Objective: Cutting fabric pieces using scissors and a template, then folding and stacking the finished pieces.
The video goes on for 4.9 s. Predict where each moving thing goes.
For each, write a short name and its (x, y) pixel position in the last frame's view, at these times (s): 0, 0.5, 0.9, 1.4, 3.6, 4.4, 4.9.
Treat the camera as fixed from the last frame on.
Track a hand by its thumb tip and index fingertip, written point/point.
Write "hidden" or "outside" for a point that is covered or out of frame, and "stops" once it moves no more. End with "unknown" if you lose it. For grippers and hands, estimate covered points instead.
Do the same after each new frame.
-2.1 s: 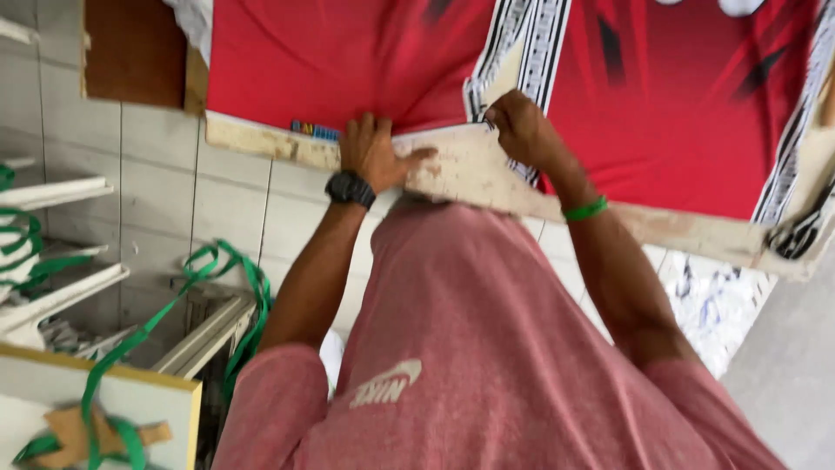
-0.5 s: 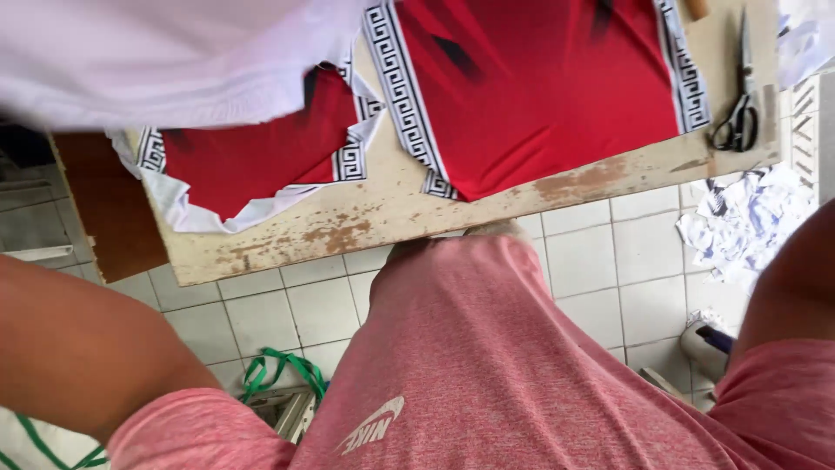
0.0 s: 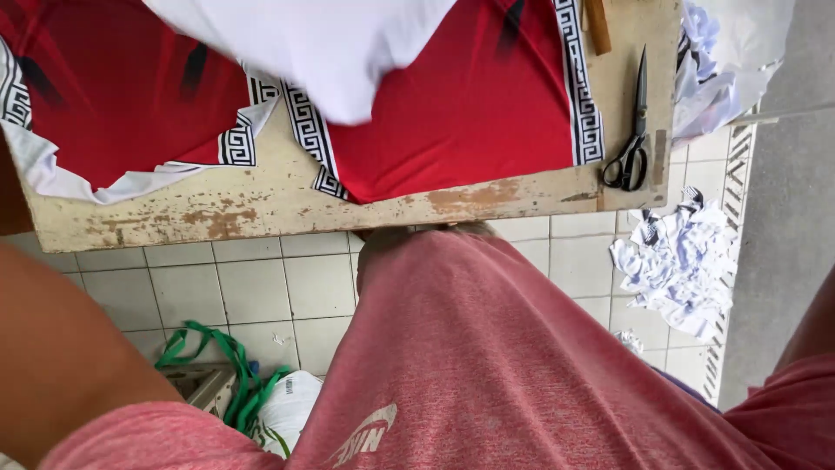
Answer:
red jersey front panel, number 06: hidden (467, 81) (449, 108) (449, 114) hidden hidden (298, 106)

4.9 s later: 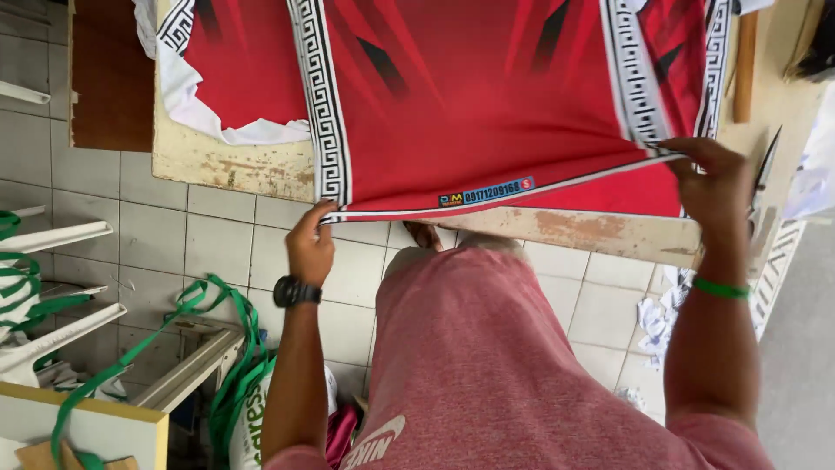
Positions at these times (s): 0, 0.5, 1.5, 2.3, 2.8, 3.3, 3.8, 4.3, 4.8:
red jersey front panel, number 06: (476, 98) (475, 122) (453, 55) (455, 94) (456, 121) (474, 143) (511, 136) (502, 137) (541, 124)
left hand: (320, 224)/(332, 205) (306, 234)/(321, 220) outside (357, 74)/(359, 54) (321, 125)/(319, 118) (334, 153)/(324, 139) (363, 153)/(359, 144) (370, 162)/(358, 139) (436, 141)/(429, 123)
right hand: (672, 157)/(667, 141) (682, 188)/(672, 170) outside (565, 60)/(554, 48) (627, 80)/(624, 79) (600, 163)/(588, 147) (467, 193)/(467, 178) (386, 224)/(399, 160) (605, 151)/(598, 118)

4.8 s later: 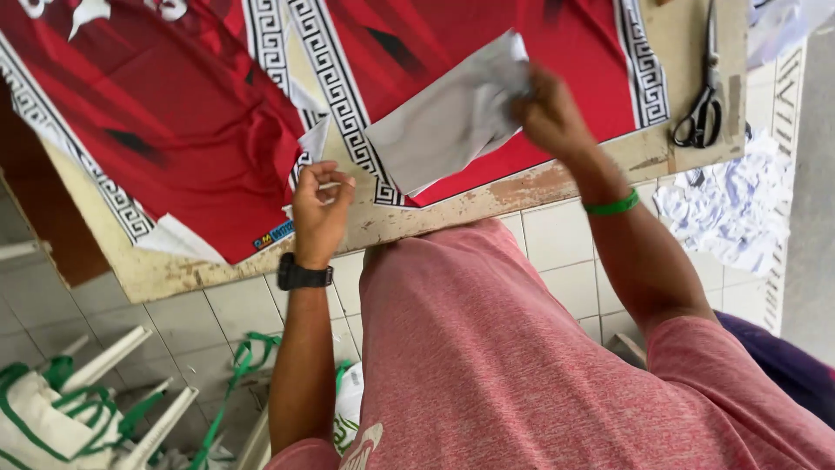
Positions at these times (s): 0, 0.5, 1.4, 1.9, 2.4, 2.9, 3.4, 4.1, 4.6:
red jersey front panel, number 06: (446, 115) (484, 96) (618, 61) (620, 64) (708, 75) (576, 81) (717, 104) (718, 74) (705, 109)
red jersey front panel, number 13: (157, 117) (157, 117) (157, 117) (157, 117) (157, 117) (157, 117) (157, 117) (212, 178) (212, 197)
left hand: (351, 181)/(336, 167) (425, 143)/(410, 142) (413, 57)/(418, 49) (411, 109)/(409, 89) (429, 173)/(419, 137) (442, 134)/(461, 118) (457, 157)/(449, 136) (258, 238)/(250, 228) (205, 255)/(196, 222)
right hand: (520, 115)/(500, 84) (485, 160)/(481, 174) (635, 59)/(642, 21) (655, 55)/(666, 36) (765, 64)/(776, 56) (618, 70)/(618, 43) (743, 90)/(742, 95) (628, 93)/(633, 85) (324, 194)/(320, 183)

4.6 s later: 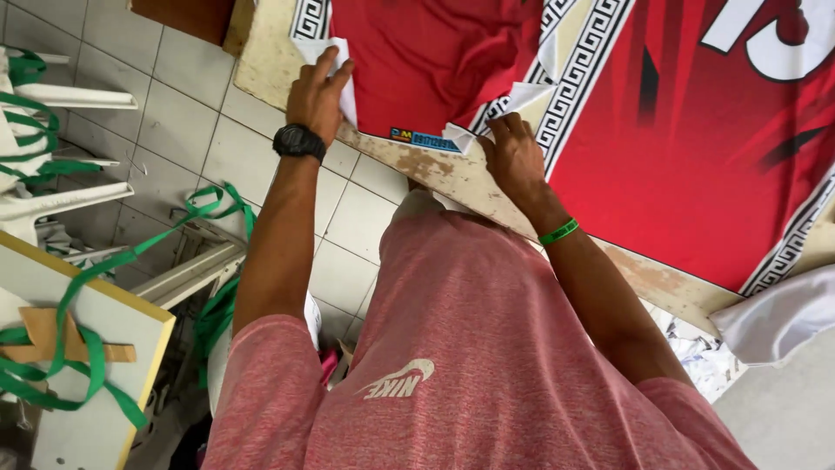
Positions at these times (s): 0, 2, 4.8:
red jersey front panel, number 13: (431, 59) (809, 173) hidden
left hand: (326, 93)/(349, 59) (538, 117)/(571, 99) unknown

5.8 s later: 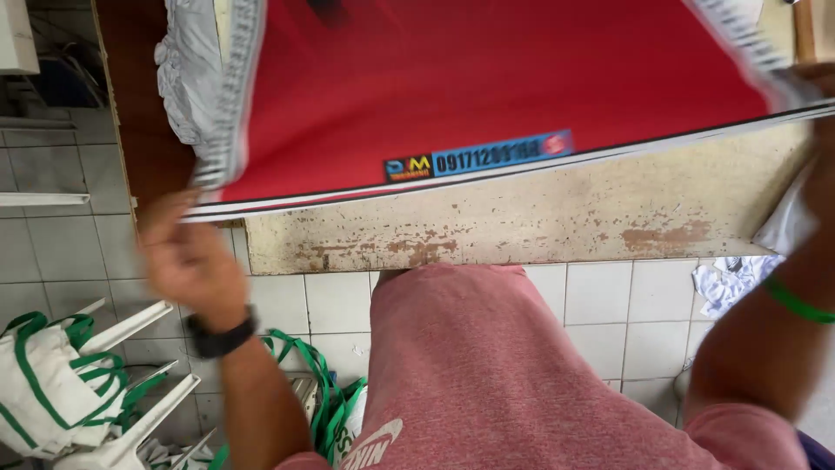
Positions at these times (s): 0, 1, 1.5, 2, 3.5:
red jersey front panel, number 13: (483, 85) (449, 86) (447, 85) (446, 96) (439, 126)
left hand: (182, 218)/(182, 208) (321, 197)/(328, 190) (321, 196)/(327, 189) (323, 216)/(325, 219) (296, 268)/(299, 272)
right hand: (751, 128)/(745, 120) (594, 155)/(587, 144) (594, 155)/(588, 143) (598, 172)/(591, 166) (624, 240)/(608, 231)

